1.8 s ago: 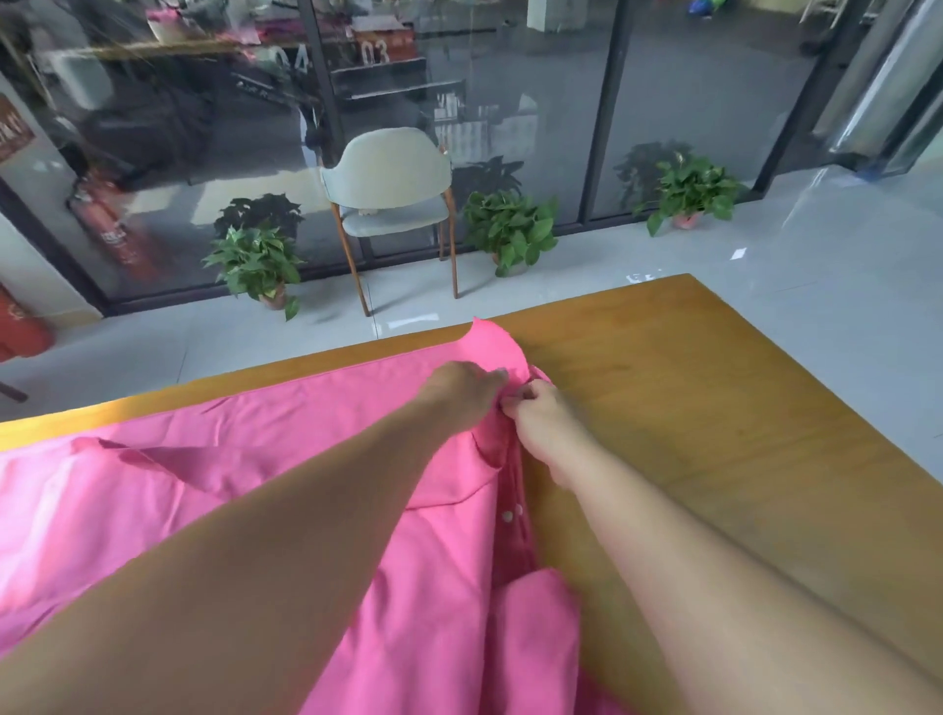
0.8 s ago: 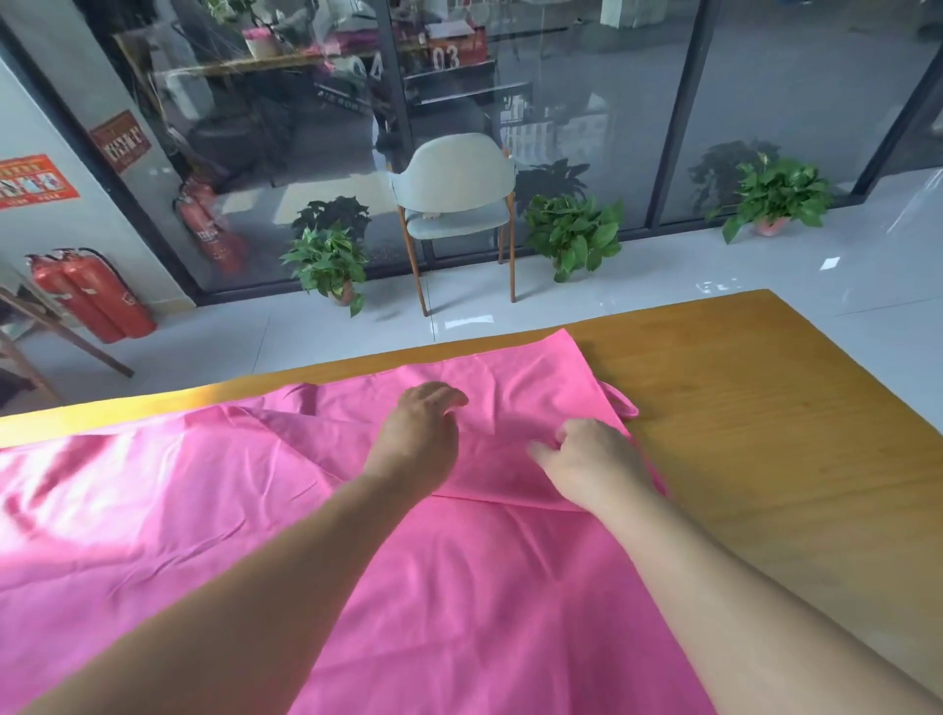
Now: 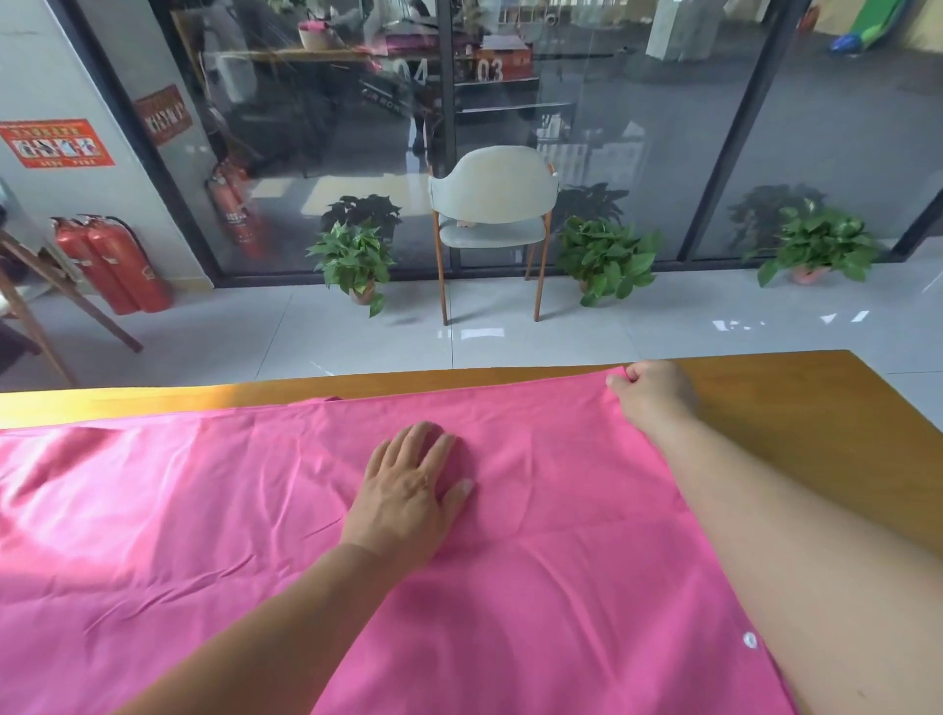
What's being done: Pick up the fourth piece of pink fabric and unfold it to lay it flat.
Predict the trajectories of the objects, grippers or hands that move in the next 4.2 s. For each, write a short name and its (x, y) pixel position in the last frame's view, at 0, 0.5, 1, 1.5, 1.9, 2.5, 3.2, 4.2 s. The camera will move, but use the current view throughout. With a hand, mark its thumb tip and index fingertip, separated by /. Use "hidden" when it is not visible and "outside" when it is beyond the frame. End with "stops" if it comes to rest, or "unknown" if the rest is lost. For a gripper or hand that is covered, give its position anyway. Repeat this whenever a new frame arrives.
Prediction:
pink fabric sheet: (250, 582) (329, 531) (342, 528) (503, 635) (509, 584) (503, 547) (497, 545) (507, 558)
left hand: (465, 474)/(449, 430) (561, 429)/(590, 401) (641, 455)/(636, 411) (605, 410)/(660, 395) (602, 370)/(614, 358) (615, 387)/(624, 387) (626, 378)/(633, 387) (620, 362)/(627, 370)
right hand: (614, 374)/(620, 394) (631, 372)/(630, 390) (668, 499)/(676, 482) (707, 513)/(706, 529) (687, 454)/(677, 452) (645, 381)/(637, 395) (646, 382)/(632, 383) (646, 413)/(648, 411)

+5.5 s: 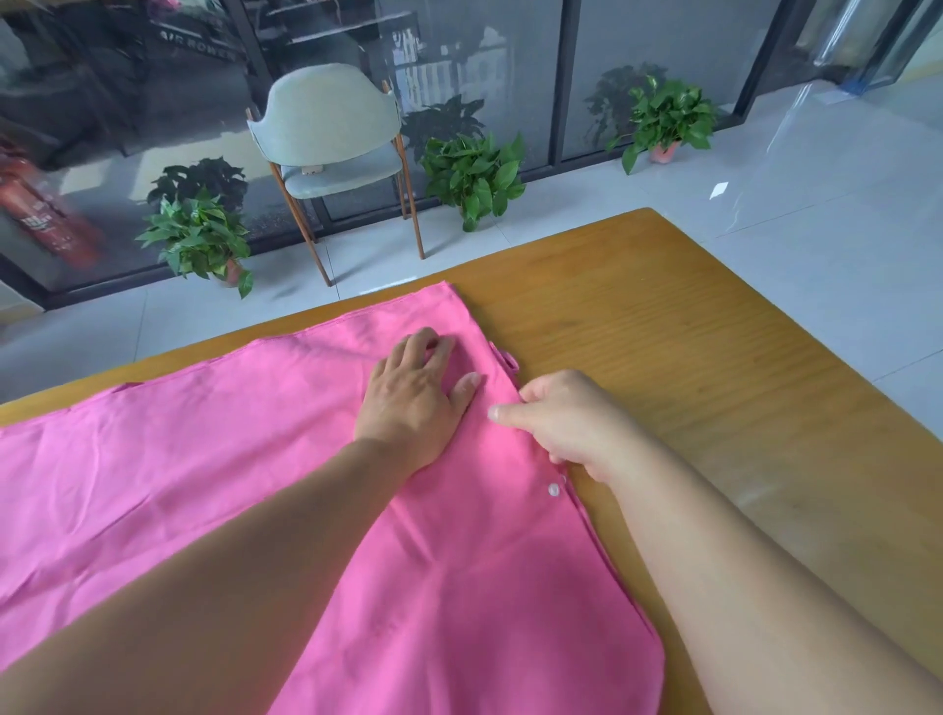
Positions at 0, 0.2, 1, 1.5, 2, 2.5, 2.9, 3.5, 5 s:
pink fabric sheet: (147, 509) (122, 538) (78, 678) outside outside outside outside outside outside
left hand: (476, 372)/(451, 338) (490, 383)/(455, 333) (545, 510)/(517, 439) (543, 507)/(514, 436) (547, 511)/(517, 440) (632, 591)/(596, 512) (651, 620)/(600, 526) (660, 627)/(602, 530) outside/(562, 655)
right hand: (491, 409)/(514, 420) (537, 464)/(554, 482) (580, 570)/(600, 582) outside outside outside outside outside outside

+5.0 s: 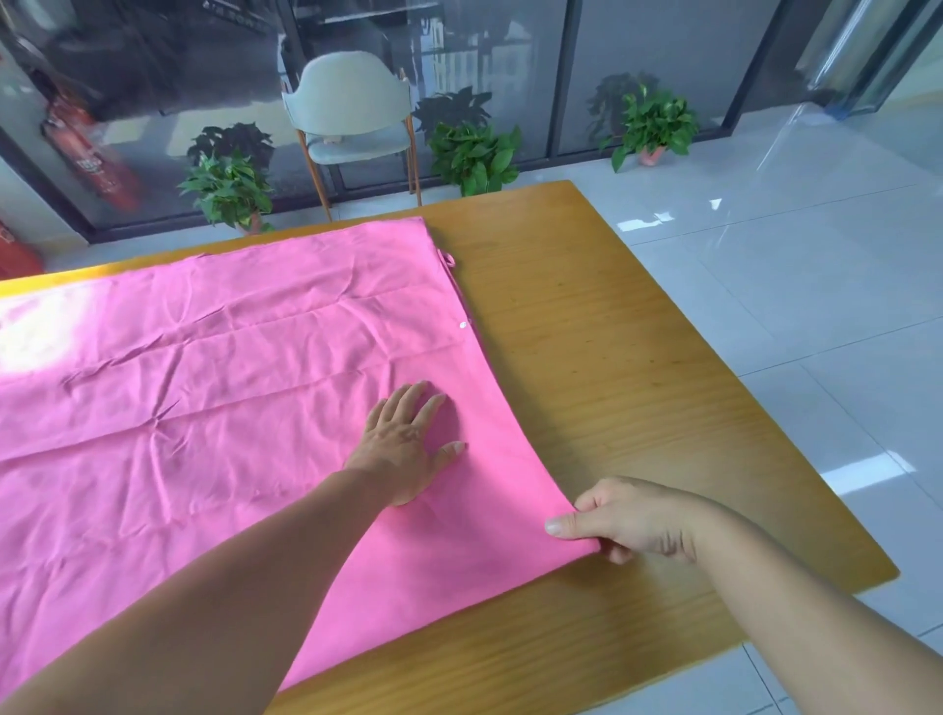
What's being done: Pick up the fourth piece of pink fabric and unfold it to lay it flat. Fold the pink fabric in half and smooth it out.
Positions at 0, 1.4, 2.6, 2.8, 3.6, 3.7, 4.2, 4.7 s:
pink fabric sheet: (177, 427) (205, 428) (137, 472) (127, 476) (51, 495) (44, 498) (42, 491) (145, 437)
left hand: (460, 438)/(441, 387) (553, 493)/(534, 425) (149, 586)/(129, 531) outside outside outside outside outside
right hand: (543, 529)/(593, 536) (583, 558)/(593, 560) (159, 569)/(172, 500) (153, 597)/(185, 518) outside outside outside (4, 502)/(30, 437)

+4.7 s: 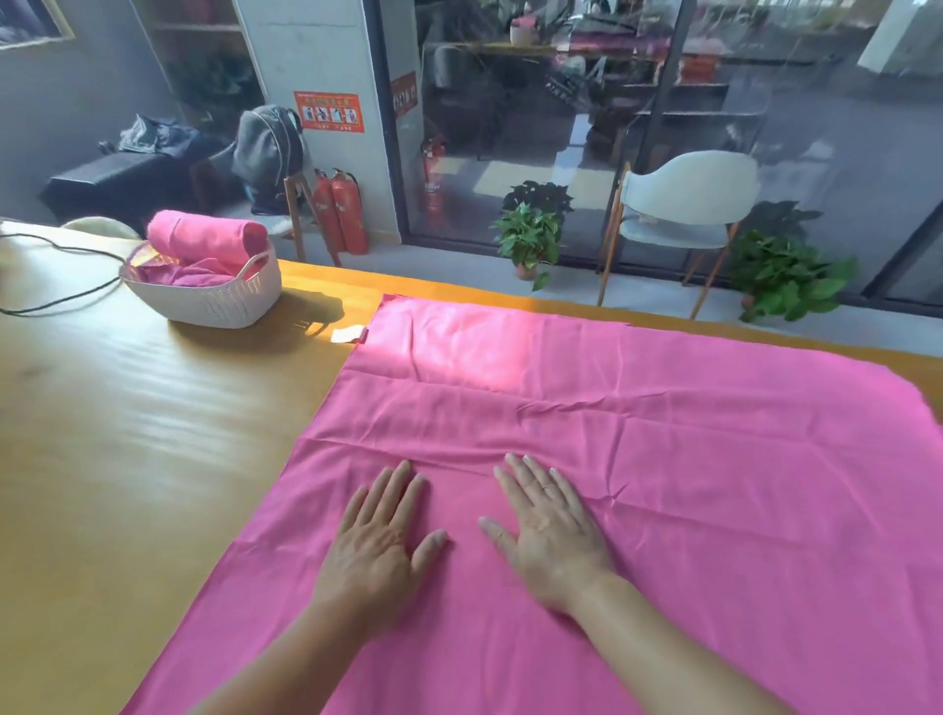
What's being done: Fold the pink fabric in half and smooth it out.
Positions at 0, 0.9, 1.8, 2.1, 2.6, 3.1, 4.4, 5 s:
pink fabric sheet: (626, 516) (557, 479) (593, 476) (609, 497) (631, 491) (630, 489) (603, 475) (558, 465)
left hand: (442, 530)/(414, 466) (507, 388)/(487, 359) (603, 359)/(597, 327) (648, 389)/(631, 354) (720, 394)/(698, 358) (729, 402)/(702, 357) (628, 361)/(618, 332) (540, 331)/(541, 307)
right hand: (485, 512)/(503, 451) (562, 396)/(583, 362) (614, 380)/(629, 353) (677, 386)/(691, 358) (731, 386)/(744, 358) (780, 380)/(793, 357) (664, 362)/(672, 340) (552, 340)/(561, 317)

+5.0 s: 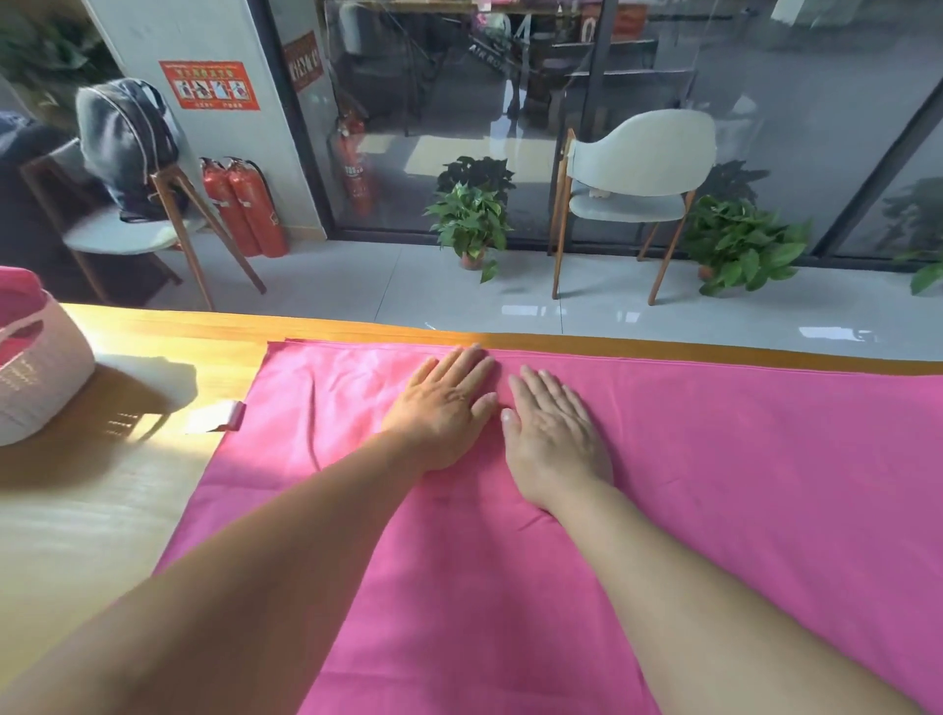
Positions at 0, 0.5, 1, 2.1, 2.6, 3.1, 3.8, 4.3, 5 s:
pink fabric sheet: (538, 604) (512, 596) (514, 586) (507, 569) (516, 568) (525, 557) (510, 551) (500, 543) (507, 556)
left hand: (489, 391)/(487, 350) (433, 433)/(425, 376) (313, 362)/(279, 335) (279, 341)/(276, 332) (287, 348)/(292, 343) (300, 332)/(298, 332) (303, 360)/(305, 349) (304, 347)/(307, 344) (285, 331)/(290, 339)
right hand: (508, 405)/(516, 363) (503, 405)/(515, 361) (501, 406)/(513, 361) (499, 407)/(511, 362) (497, 406)/(510, 361) (516, 359)/(513, 350) (525, 361)/(508, 362) (537, 376)/(518, 372) (520, 351)/(516, 358)

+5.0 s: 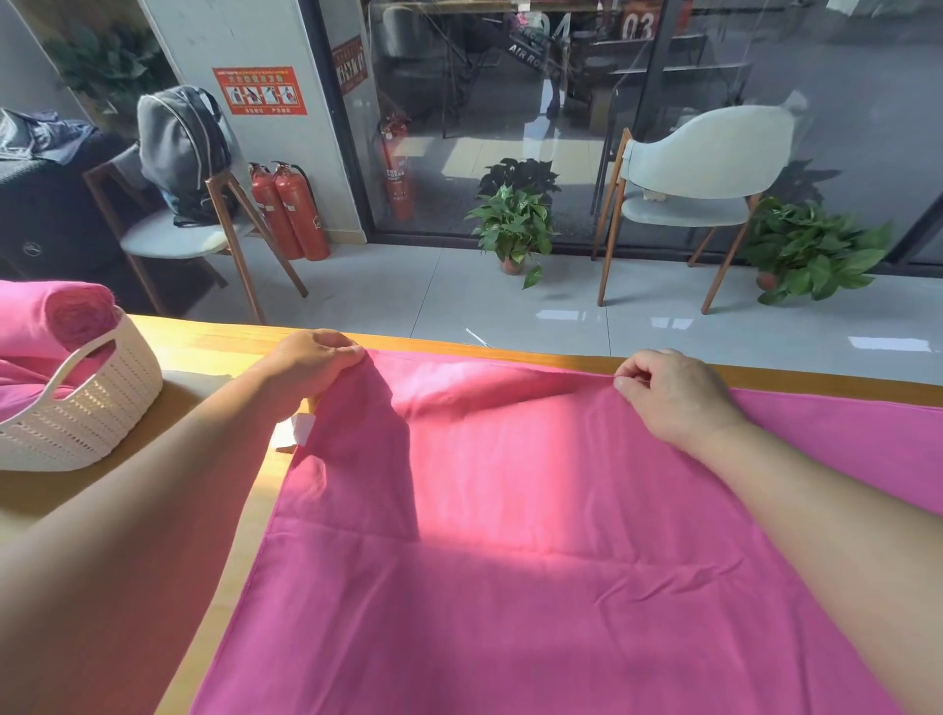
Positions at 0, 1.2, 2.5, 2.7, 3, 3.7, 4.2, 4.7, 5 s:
pink fabric sheet: (619, 619) outside outside outside outside hidden outside (844, 656) (707, 527)
left hand: (363, 349)/(367, 357) (514, 452)/(476, 406) (890, 510)/(811, 434) outside/(893, 471) outside unknown
right hand: (621, 377)/(616, 385) (782, 439)/(815, 399) outside outside outside unknown

